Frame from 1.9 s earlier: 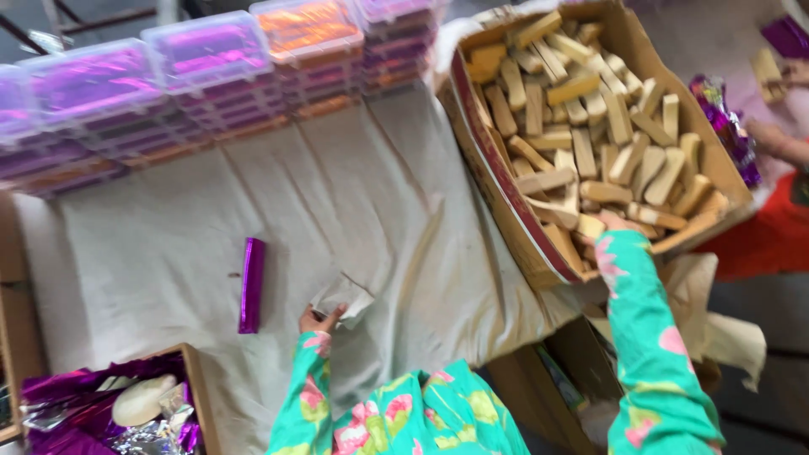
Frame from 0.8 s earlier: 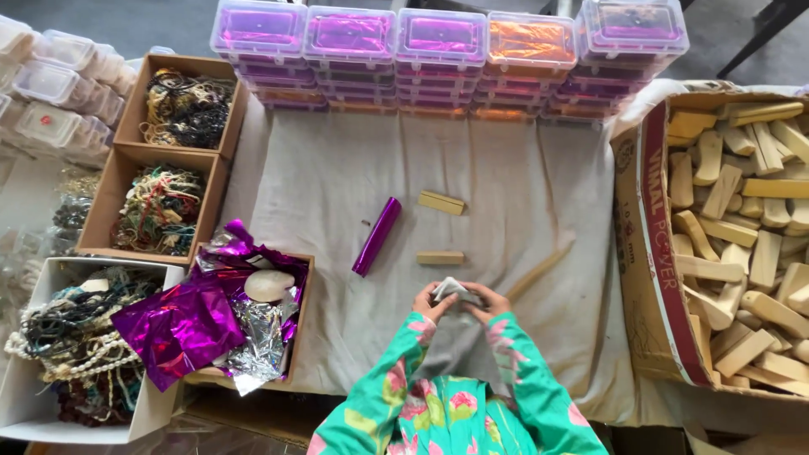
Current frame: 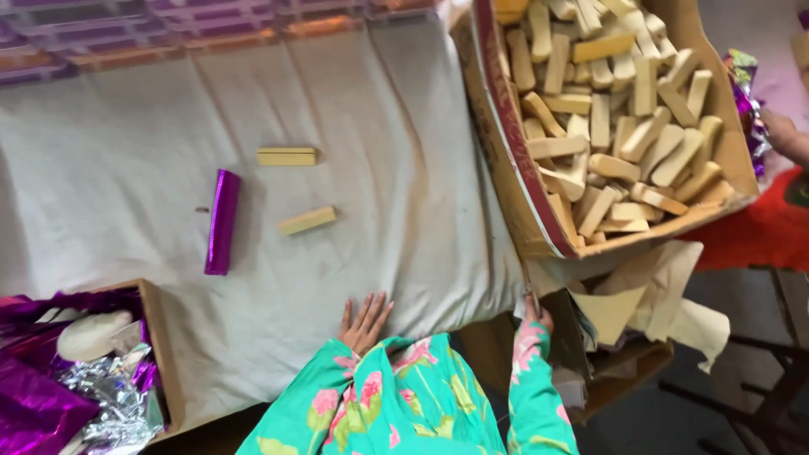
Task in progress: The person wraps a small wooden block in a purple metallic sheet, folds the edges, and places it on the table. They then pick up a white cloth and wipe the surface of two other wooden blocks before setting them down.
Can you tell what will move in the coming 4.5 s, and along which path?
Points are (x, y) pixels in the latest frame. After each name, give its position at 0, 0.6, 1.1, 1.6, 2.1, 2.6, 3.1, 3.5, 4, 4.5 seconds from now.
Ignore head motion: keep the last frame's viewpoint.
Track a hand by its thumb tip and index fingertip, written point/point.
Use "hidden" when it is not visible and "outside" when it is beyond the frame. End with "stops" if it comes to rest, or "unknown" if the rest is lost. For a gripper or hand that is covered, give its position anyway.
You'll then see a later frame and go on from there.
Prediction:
small white cloth: (522, 307) (540, 298) (497, 337) (470, 348) (491, 359) (332, 243) (336, 218) (315, 243) (331, 211) (339, 215)
pale grooved wooden block: (307, 220) (307, 220) (307, 220) (307, 220) (307, 220) (300, 230) (328, 240) (337, 224) (325, 234) (335, 234)
left hand: (394, 343)/(387, 303) (387, 361)/(397, 326) (335, 383)/(333, 382) (258, 419)/(252, 414) (235, 411)/(234, 415) (289, 249)/(280, 234) (318, 250)/(322, 240) (310, 245)/(319, 240) (316, 251)/(314, 245) (328, 247)/(327, 240)
right hand: (529, 295)/(528, 298) (529, 288)/(546, 285) (488, 324)/(499, 315) (469, 326)/(469, 329) (489, 357)/(492, 347) (341, 247)/(331, 236) (339, 242)/(320, 230) (338, 251)/(313, 244) (344, 224)/(321, 213) (352, 230)/(329, 216)

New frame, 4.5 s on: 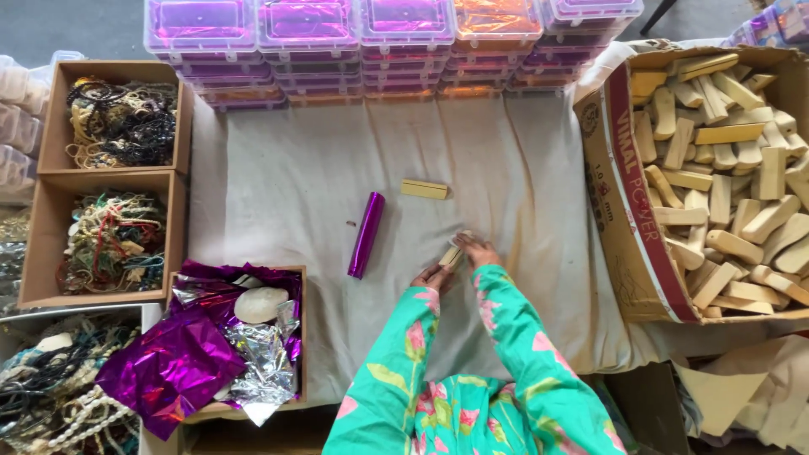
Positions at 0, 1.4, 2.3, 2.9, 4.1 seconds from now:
small white cloth: (460, 239) (454, 248) (459, 238) (442, 257) (457, 242)
pale grooved wooden block: (451, 257) (463, 242) (459, 247) stops

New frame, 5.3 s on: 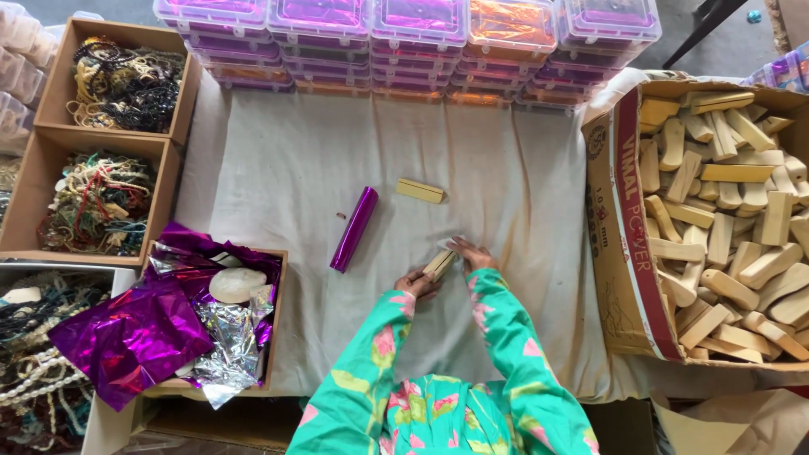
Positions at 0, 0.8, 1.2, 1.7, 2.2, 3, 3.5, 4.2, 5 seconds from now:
small white cloth: (454, 243) (440, 253) (452, 252) (447, 246) (441, 252) (446, 257) (449, 251) (428, 272) (428, 266)
left hand: (431, 273)/(431, 266) (421, 272)/(425, 263) (414, 267)/(423, 261) (416, 271)/(422, 264) (417, 271)/(421, 264) (420, 275)/(423, 266) (432, 278)/(430, 268) stops
right hand: (467, 260)/(447, 243) (460, 281)/(437, 258) (463, 273)/(443, 252) (460, 274)/(443, 250) (452, 281)/(436, 256) (458, 280)/(442, 257) (465, 276)/(451, 252) (454, 297)/(431, 273) (451, 289)/(433, 266)

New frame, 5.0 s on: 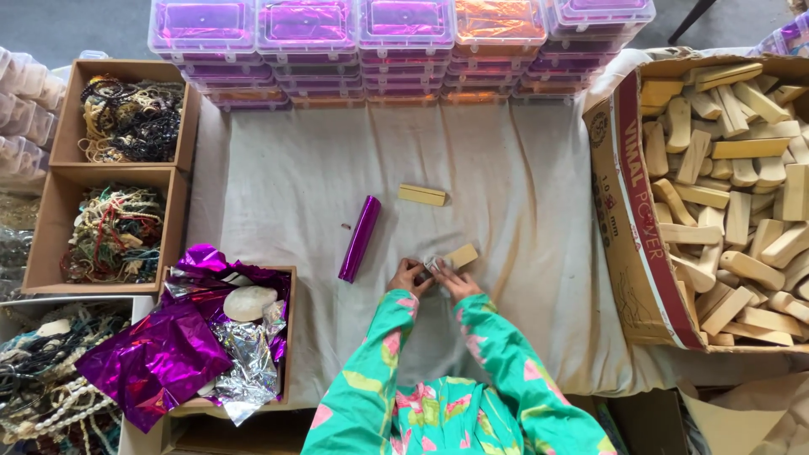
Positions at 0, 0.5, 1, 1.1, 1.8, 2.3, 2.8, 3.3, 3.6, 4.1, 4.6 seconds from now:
small white cloth: (434, 264) (445, 262) (456, 244) (457, 243) (462, 254) (465, 239) (453, 252) (441, 265) (468, 245) (442, 262) (447, 253)
right hand: (458, 286)/(438, 264) (464, 283)/(442, 265) (468, 275)/(448, 254) (467, 273)/(452, 251) (470, 274)/(452, 253) (473, 271)/(459, 244) (467, 276)/(450, 254) (466, 287)/(445, 269) (473, 278)/(461, 254) (460, 283)/(441, 257) (468, 275)/(449, 252)

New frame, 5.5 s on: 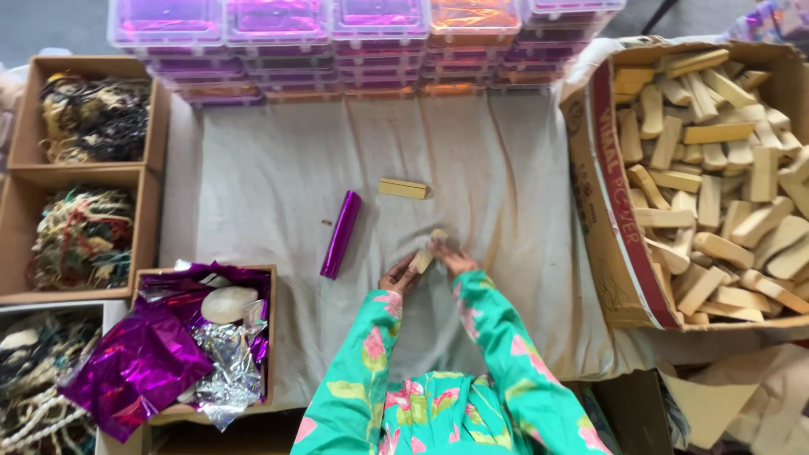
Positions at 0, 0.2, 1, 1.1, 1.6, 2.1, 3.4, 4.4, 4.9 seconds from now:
small white cloth: (434, 241) (432, 244) (434, 234) (432, 235) (423, 239) (424, 248) (420, 243) (428, 246) (421, 252)
left hand: (414, 267)/(414, 256) (414, 265)/(414, 255) (419, 270)/(414, 258) (416, 268)/(411, 257) (398, 256)/(410, 259) (403, 256)/(413, 259) (408, 260)/(414, 257) (417, 268)/(413, 254) (421, 273)/(406, 257)
right hand: (452, 269)/(429, 249) (444, 270)/(426, 247) (452, 255)/(436, 233) (448, 261)/(433, 236) (442, 263)/(424, 242) stops

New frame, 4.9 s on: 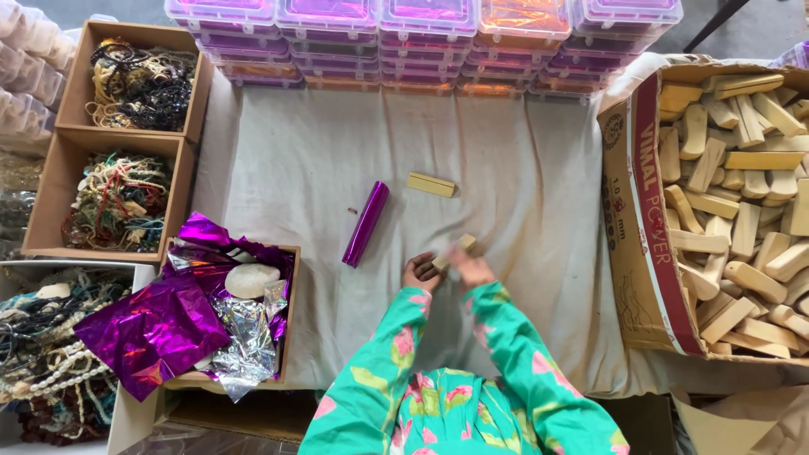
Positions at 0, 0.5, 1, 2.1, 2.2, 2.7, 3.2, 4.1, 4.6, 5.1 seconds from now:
small white cloth: (450, 252) (449, 264) (510, 255) (512, 257) (511, 255) (506, 256) (449, 242) (472, 238) (469, 249) (451, 255)
pale grooved wooden block: (454, 252) (462, 253) (429, 238) (416, 232) stops
yellowish grooved wooden block: (431, 185) (431, 185) (431, 185) (433, 184) (443, 182) (457, 253) (456, 249) (460, 258) (459, 258) (466, 253)
left hand: (445, 272)/(430, 254) (451, 275)/(437, 256) (423, 257)/(413, 246) (422, 186)/(427, 177) (433, 197)/(431, 184) (443, 259)/(448, 258) stops
right hand: (472, 267)/(456, 246) (474, 283)/(454, 263) (524, 278)/(512, 254) (527, 281)/(513, 256) (526, 279)/(512, 256) (522, 278)/(508, 258) (469, 263)/(452, 242) (484, 267)/(470, 240) (479, 277)/(464, 249) (473, 281)/(456, 258)

